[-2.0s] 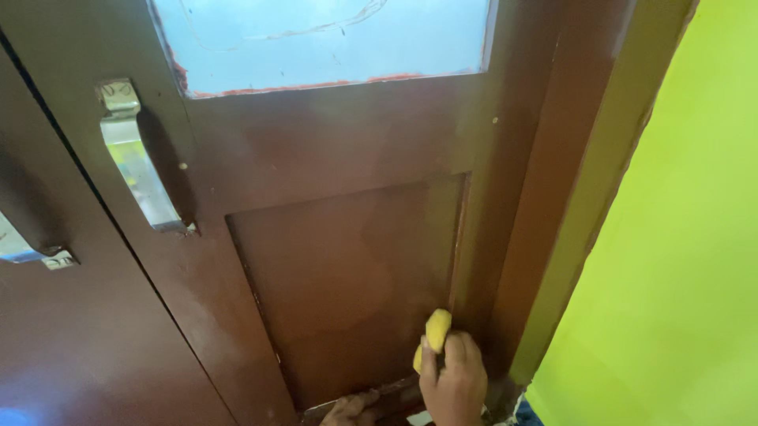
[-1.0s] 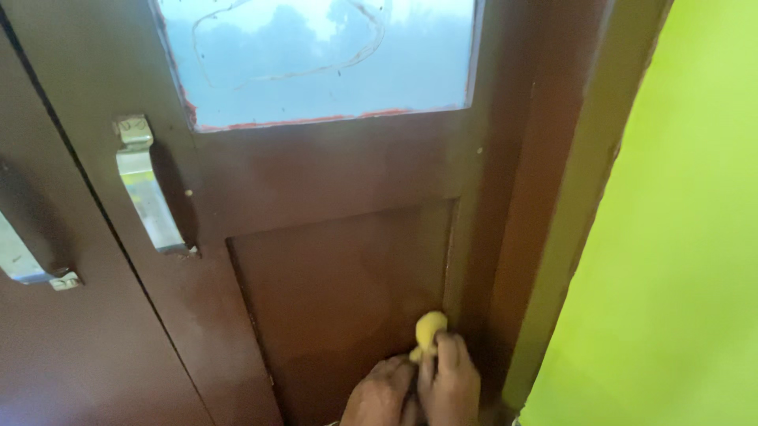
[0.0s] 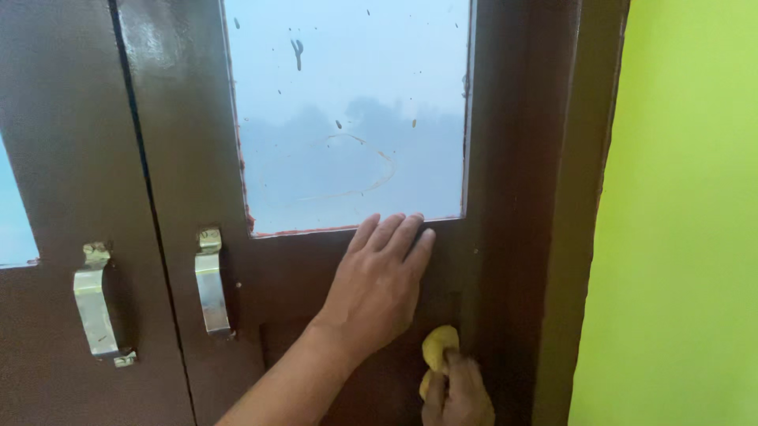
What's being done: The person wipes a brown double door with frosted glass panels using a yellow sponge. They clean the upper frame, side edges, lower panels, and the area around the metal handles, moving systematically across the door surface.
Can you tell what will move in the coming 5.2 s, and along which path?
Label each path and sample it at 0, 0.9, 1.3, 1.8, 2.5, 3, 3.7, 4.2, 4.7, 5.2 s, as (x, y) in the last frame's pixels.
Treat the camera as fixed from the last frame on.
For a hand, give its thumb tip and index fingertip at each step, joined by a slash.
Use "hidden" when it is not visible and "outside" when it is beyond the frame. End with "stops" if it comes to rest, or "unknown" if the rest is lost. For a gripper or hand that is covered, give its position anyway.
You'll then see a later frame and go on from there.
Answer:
yellow sponge: (438, 357) (434, 363) (435, 374) (438, 356) (435, 347) (438, 332) (446, 320) (441, 327) (439, 355) (438, 380)
left hand: (412, 267)/(427, 229) (416, 257)/(420, 231) (414, 262)/(421, 235) (411, 260)/(416, 237) (408, 259)/(415, 240) (408, 262)/(416, 243) (410, 262)/(415, 245) (429, 281)/(423, 246) (417, 270)/(419, 248) (427, 268)/(423, 246)
right hand: (442, 359)/(449, 343) (438, 352)/(442, 336) (440, 357)/(441, 350) (436, 366)/(454, 357) (430, 374)/(436, 352) (431, 358)/(435, 335) (439, 353)/(440, 316) (434, 366)/(435, 327) (432, 375)/(433, 341) (434, 394)/(433, 357)

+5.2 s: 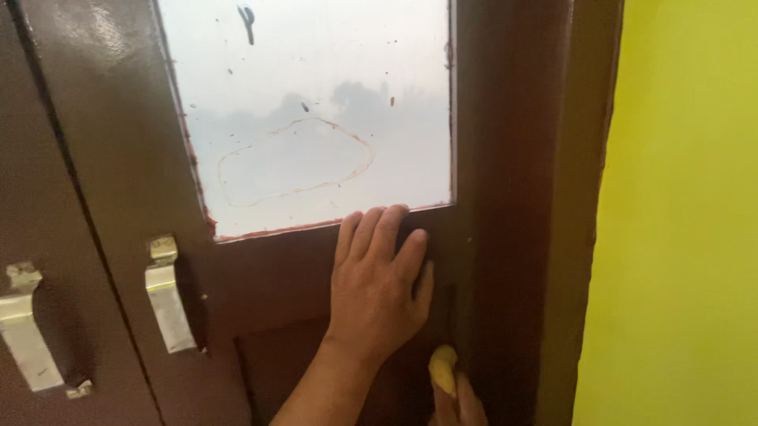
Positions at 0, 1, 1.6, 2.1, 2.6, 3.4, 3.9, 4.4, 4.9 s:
yellow sponge: (443, 372) (450, 360) (415, 320) (416, 320) (401, 323) (323, 337) (300, 348) (302, 349) (230, 371)
left hand: (426, 258)/(421, 234) (424, 262)/(421, 236) (254, 251)/(261, 225) (243, 259)/(244, 245) (203, 273)/(192, 281) (172, 275)/(175, 280) (159, 276)/(174, 280) (164, 280)/(171, 292) (168, 281)/(177, 287)
right hand: (440, 386)/(437, 348) (447, 394)/(439, 355) (430, 332)/(419, 314) (427, 337)/(415, 324) (406, 331)/(435, 318) (321, 333)/(354, 322) (306, 344)/(343, 333) (300, 338)/(331, 330) (246, 356)/(266, 345)

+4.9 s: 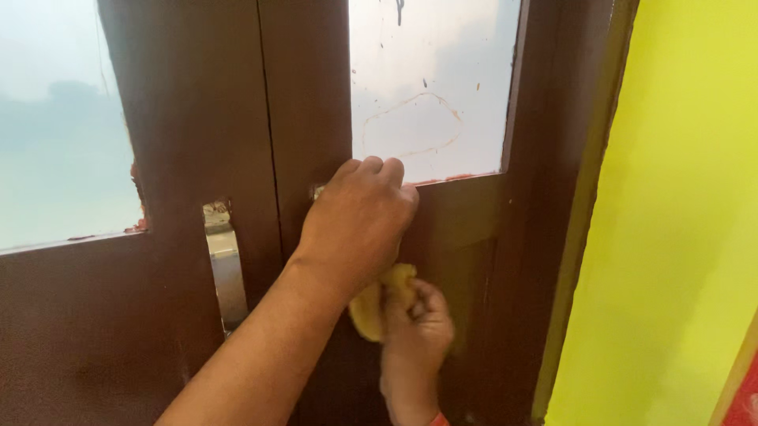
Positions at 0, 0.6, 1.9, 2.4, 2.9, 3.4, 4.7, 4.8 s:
yellow sponge: (381, 302) (375, 313) (348, 275) (360, 241) (332, 249) (316, 211) (332, 196) (332, 218)
left hand: (382, 217)/(391, 221) (379, 215)/(388, 223) (337, 222)/(344, 193) (266, 204)/(282, 166) (250, 221)/(266, 184) (251, 225)/(265, 199) (232, 237)/(193, 197) (239, 249)/(208, 212)
right hand: (398, 288)/(407, 282) (390, 300)/(398, 285) (351, 279)/(356, 243) (363, 247)/(356, 210) (346, 255)/(364, 218) (294, 254)/(318, 208) (321, 235)/(347, 181) (312, 253)/(343, 199)

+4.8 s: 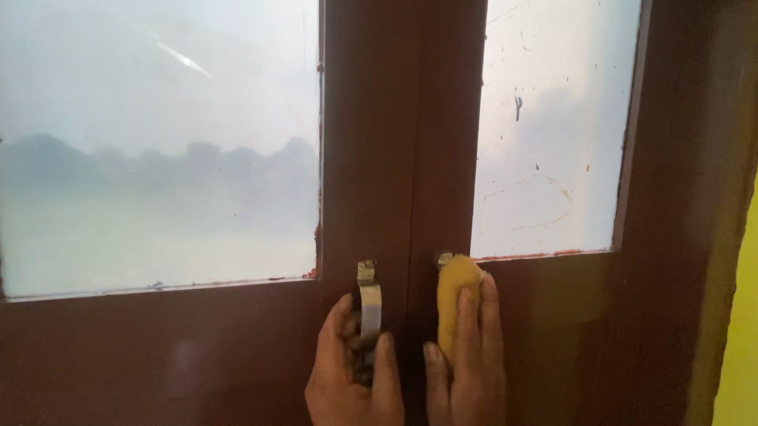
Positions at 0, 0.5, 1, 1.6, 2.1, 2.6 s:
yellow sponge: (457, 302) (458, 321) (454, 300) (450, 267) (459, 293) (477, 299)
left hand: (374, 327)/(345, 289) (389, 330)/(397, 321) (384, 328)/(385, 316) (385, 334)/(387, 316) (390, 331)/(392, 317) (394, 332)/(395, 318)
right hand: (436, 335)/(469, 285) (436, 352)/(464, 304) (440, 341)/(463, 295) (444, 320)/(465, 274) (454, 343)/(469, 299) (490, 344)/(499, 293)

